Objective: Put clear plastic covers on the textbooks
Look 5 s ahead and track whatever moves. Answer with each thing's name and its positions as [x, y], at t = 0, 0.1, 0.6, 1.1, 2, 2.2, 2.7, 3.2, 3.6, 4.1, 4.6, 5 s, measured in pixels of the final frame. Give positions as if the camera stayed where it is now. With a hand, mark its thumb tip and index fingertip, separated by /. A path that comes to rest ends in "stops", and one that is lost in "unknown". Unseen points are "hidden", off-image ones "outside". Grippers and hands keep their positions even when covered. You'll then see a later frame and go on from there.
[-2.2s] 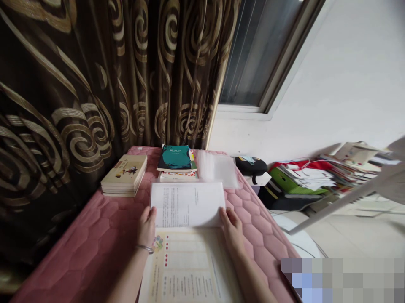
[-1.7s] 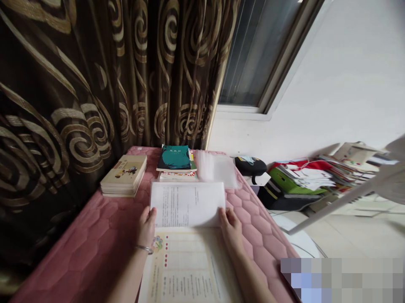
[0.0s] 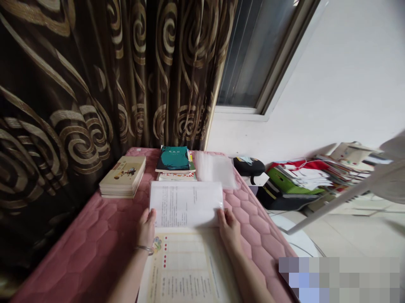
left hand: [155, 208]/[157, 211] [155, 208]/[157, 210] [154, 209]/[156, 211] [155, 205]/[158, 208] [190, 212]/[190, 201] [190, 213]/[189, 200] [185, 204]/[184, 193] [179, 201]/[181, 190] [179, 198]/[175, 188] [168, 197]/[166, 187] [178, 199]/[175, 189] [175, 199]/[175, 190]
right hand: [219, 209]/[220, 219] [220, 209]/[221, 219] [219, 210]/[221, 218] [214, 203]/[212, 209] [211, 205]/[207, 202] [211, 205]/[208, 203] [188, 211]/[187, 202] [179, 200]/[179, 193] [189, 196]/[192, 188] [196, 197]/[200, 190] [196, 197]/[200, 189] [176, 198]/[179, 190]

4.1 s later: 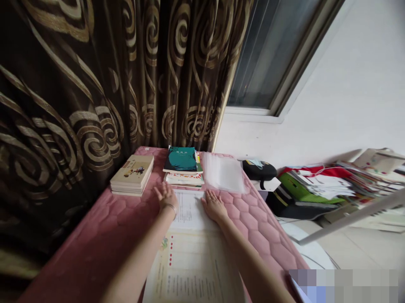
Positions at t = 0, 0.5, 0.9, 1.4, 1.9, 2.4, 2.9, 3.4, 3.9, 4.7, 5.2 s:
left hand: [175, 197]/[173, 186] [184, 199]/[182, 189] [181, 199]/[181, 190] [166, 196]/[163, 189] [195, 202]/[194, 191] [188, 201]/[185, 190] [168, 212]/[169, 204] [169, 229]/[169, 222] [172, 225]/[169, 218] stops
right hand: [202, 198]/[206, 191] [202, 199]/[206, 191] [183, 198]/[185, 190] [204, 198]/[208, 192] [204, 199]/[207, 191] [199, 198]/[204, 191] [202, 199]/[207, 192] [167, 205]/[176, 197] [163, 188]/[173, 190] [163, 187]/[172, 187] [162, 201]/[170, 193]

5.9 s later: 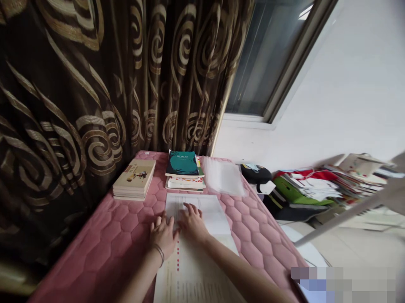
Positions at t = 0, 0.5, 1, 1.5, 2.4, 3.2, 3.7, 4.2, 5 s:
open textbook: [196, 243] [201, 247] [201, 246] [197, 253] [192, 254] [191, 251] stops
left hand: [176, 229]/[173, 219] [185, 220]/[177, 218] [181, 219]/[175, 212] [178, 223]/[173, 215] [219, 231]/[216, 218] [222, 232]/[220, 219] stops
right hand: [180, 222]/[179, 211] outside outside/[177, 297] outside [220, 222]/[211, 221] [216, 201]/[221, 202] [216, 201]/[222, 202] [219, 214]/[225, 213] [218, 213]/[224, 212]

